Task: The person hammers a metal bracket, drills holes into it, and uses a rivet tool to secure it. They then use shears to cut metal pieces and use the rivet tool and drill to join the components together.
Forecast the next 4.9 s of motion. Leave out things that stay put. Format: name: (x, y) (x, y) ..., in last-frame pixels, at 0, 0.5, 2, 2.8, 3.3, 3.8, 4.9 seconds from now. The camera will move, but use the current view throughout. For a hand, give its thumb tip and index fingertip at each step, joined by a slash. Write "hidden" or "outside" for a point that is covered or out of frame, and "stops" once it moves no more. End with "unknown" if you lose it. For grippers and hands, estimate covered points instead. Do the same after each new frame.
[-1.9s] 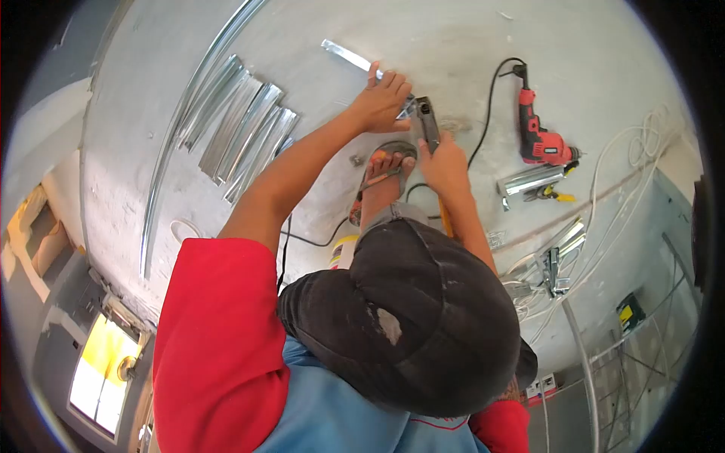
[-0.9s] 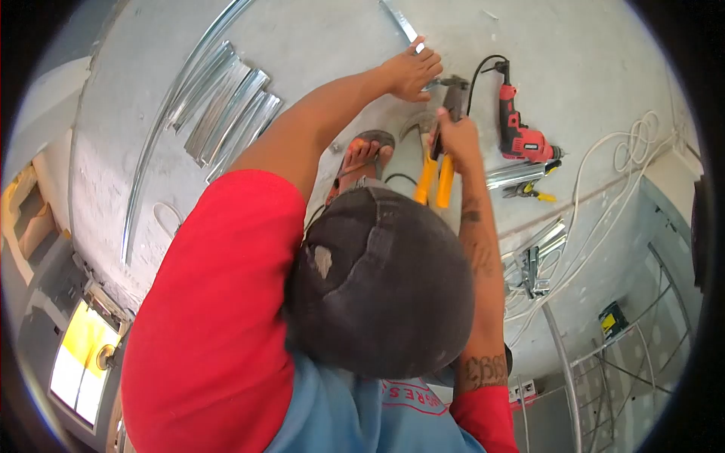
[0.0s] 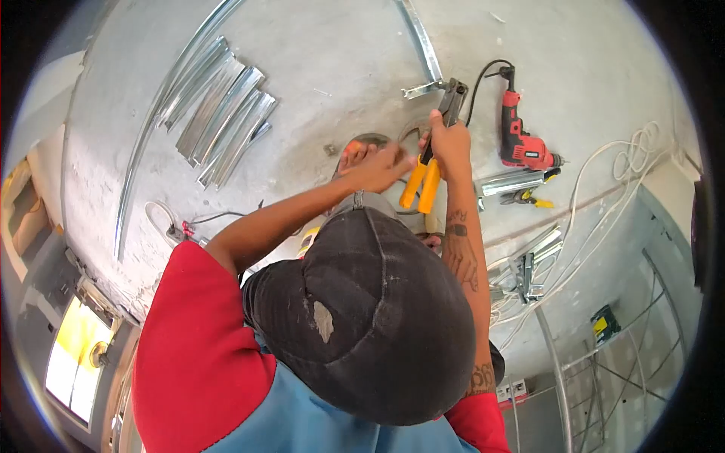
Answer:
yellow-handled rivet tool: (438, 138) (433, 138) (415, 129) (427, 137) (427, 141) (421, 144) (418, 135)
left hand: (412, 159)/(402, 149) (414, 161)/(414, 158) (412, 91)/(447, 62) (410, 117)/(412, 86) (396, 172)/(395, 164) (391, 173)/(388, 153) (411, 180)/(408, 172)
right hand: (433, 109)/(430, 123) (420, 123)/(421, 136) (405, 139)/(415, 144) (408, 140)/(409, 164) (419, 143)/(427, 157) (401, 136)/(394, 153) (408, 119)/(403, 140)

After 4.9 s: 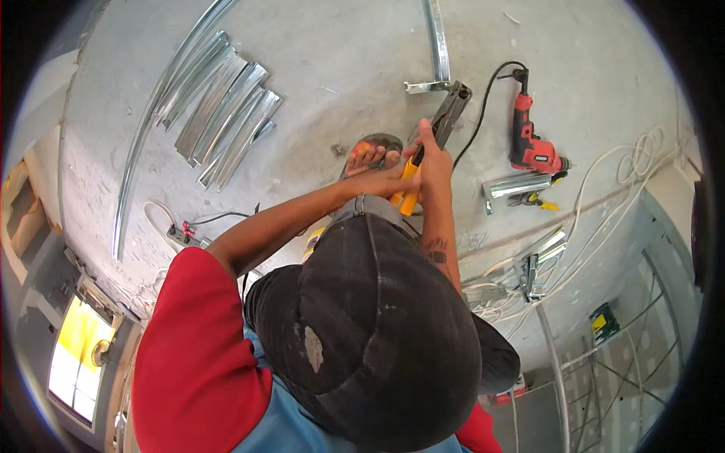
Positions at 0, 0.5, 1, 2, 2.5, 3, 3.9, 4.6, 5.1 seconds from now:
yellow-handled rivet tool: (432, 139) (432, 136) (431, 141) (430, 139) (424, 134) (430, 135) (415, 134) (412, 135) (467, 188)
left hand: (425, 187)/(420, 177) (400, 161)/(400, 152) (393, 169)/(387, 142) (393, 172)/(388, 155) (396, 187)/(395, 164) (388, 162)/(393, 170) (374, 153)/(389, 161) (391, 187)/(387, 157) (403, 101)/(402, 79)
right hand: (421, 122)/(415, 143) (416, 119)/(414, 141) (413, 124)/(414, 139) (418, 119)/(421, 130) (405, 113)/(410, 132) (437, 123)/(433, 136) (397, 131)/(429, 134) (404, 106)/(397, 123) (457, 168)/(456, 177)

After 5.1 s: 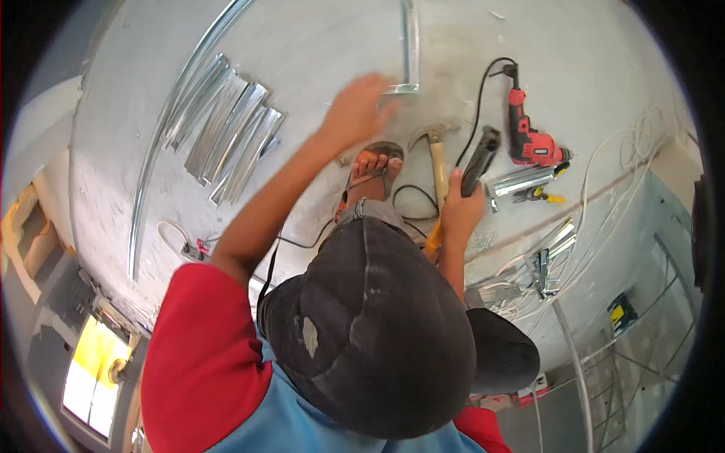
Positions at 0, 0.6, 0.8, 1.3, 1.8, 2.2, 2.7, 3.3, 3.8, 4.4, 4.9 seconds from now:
yellow-handled rivet tool: (467, 187) (461, 225) stops
L-shaped metal bracket: (410, 51) (609, 181) (612, 407) (562, 426) (624, 381) (639, 376) (596, 423) (554, 289) (558, 271) (569, 255) (569, 255)
metal bracket with cross arm: hidden (502, 283) (502, 283) (502, 283) (502, 283) (502, 283) (502, 283) (502, 283) (502, 283) (500, 280) (547, 295)
left hand: (397, 108)/(394, 87) (599, 157)/(605, 137) (615, 384)/(628, 382) (544, 420)/(582, 410) (578, 392)/(607, 394) (590, 396)/(616, 385) (557, 450)/(589, 421) (562, 333)/(590, 309) (554, 325)/(579, 306) (557, 356)/(585, 345) (540, 417)/(582, 423)
right hand: (455, 168)/(457, 178) (565, 236)/(551, 214) (604, 407)/(606, 370) (537, 425)/(574, 419) (577, 391)/(594, 383) (583, 396)/(600, 384) outside/(585, 426) (566, 300)/(556, 288) (569, 290)/(551, 284) (494, 311)/(493, 314) (530, 415)/(544, 415)

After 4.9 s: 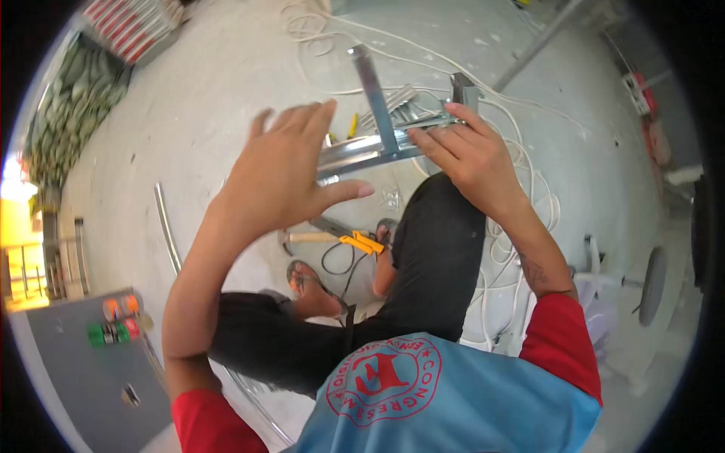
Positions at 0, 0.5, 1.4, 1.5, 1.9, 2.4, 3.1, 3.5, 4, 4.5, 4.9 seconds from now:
metal bracket with cross arm: (379, 145) (339, 161) (483, 164) stops
L-shaped metal bracket: (329, 165) (329, 165) (329, 165) (329, 165) (329, 165) (319, 159) (253, 168) (230, 210) (234, 169) (233, 235) (250, 247)
left hand: (348, 171)/(329, 88) (299, 217)/(285, 193) (172, 256)/(173, 252) (170, 254)/(174, 253) (188, 243)/(185, 245) (200, 231)/(186, 218) (271, 195)/(240, 156) (263, 219)/(230, 190) (240, 175)/(224, 145) (237, 230)/(228, 238) (249, 243)/(246, 245)
right hand: (442, 150)/(419, 132) (376, 137)/(383, 69) (488, 173)/(473, 181) (463, 180)/(457, 182) (346, 210)/(356, 203) (339, 191)/(340, 190) (296, 121)/(256, 80) (290, 194)/(243, 156) (274, 172)/(257, 144) (304, 214)/(313, 190) (342, 228)/(350, 212)

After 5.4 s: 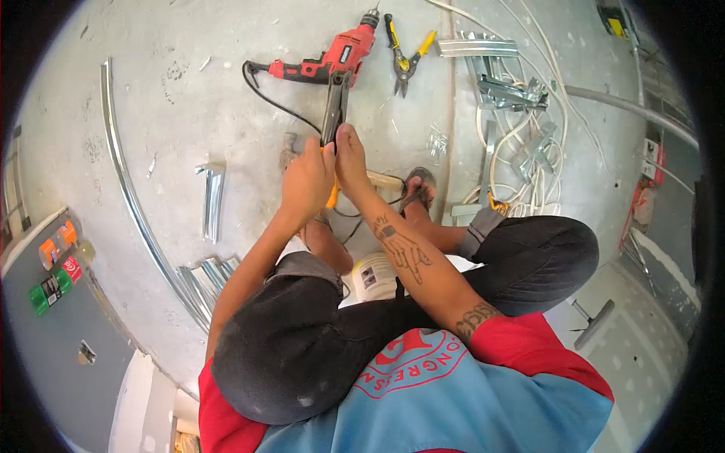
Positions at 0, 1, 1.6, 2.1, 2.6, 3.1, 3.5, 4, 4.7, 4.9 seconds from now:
yellow-handled rivet tool: (333, 136) (615, 362) (496, 394) (487, 402) (478, 441) (482, 447) outside hidden hidden outside
small blind rivet: hidden hidden hidden hidden (591, 355) (581, 300) (501, 187) hidden hidden hidden
left hand: (335, 146)/(318, 155) (402, 436)/(335, 309) (347, 363)/(371, 289) (371, 287)/(395, 296) (391, 302)/(427, 302) (397, 298)/(429, 297) (358, 327)/(413, 307) outside/(384, 294) (411, 377)/(382, 317) (378, 418)/(476, 307)
right hand: (346, 124)/(334, 134) (424, 141)/(426, 138) (423, 142)/(420, 146) (459, 83)/(460, 80) (602, 356)/(621, 332) (584, 302)/(600, 287) (440, 295)/(448, 236) (503, 398)/(464, 394) outside/(461, 444) (458, 446)/(435, 377)

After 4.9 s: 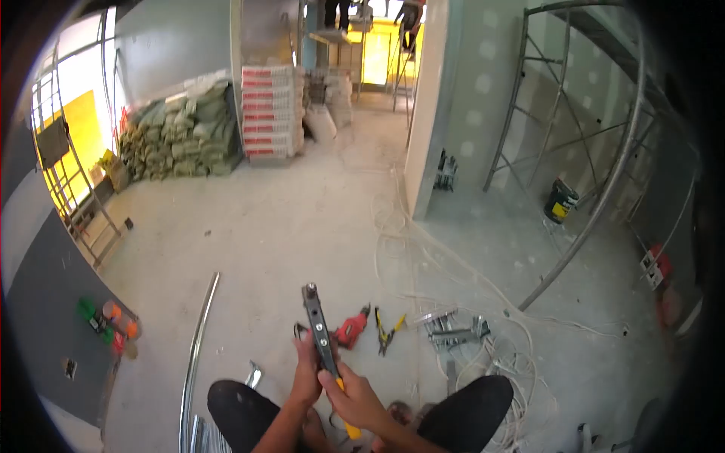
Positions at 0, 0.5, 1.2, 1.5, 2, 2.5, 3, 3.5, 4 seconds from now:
yellow-handled rivet tool: (325, 351) (316, 356) (378, 371) (343, 350) stops
red electric drill: (350, 331) (350, 331) (350, 331) (350, 331) (342, 331) (360, 327) (359, 331) (308, 359) (295, 362)
left hand: (299, 330)/(328, 331) (330, 341)/(317, 335) (258, 396)/(242, 389) (256, 384)/(247, 374) (276, 357)/(259, 355) (293, 367)/(281, 362) (300, 369)/(281, 360) (295, 375)/(273, 363) (291, 379)/(278, 368)
right hand: (321, 368)/(324, 368) (313, 385)/(326, 343) (383, 389)/(401, 371) (335, 378)/(350, 365) (345, 325)/(330, 333) (367, 328)/(359, 329) (356, 333)/(364, 329) (308, 368)/(312, 348) (296, 370)/(297, 349)

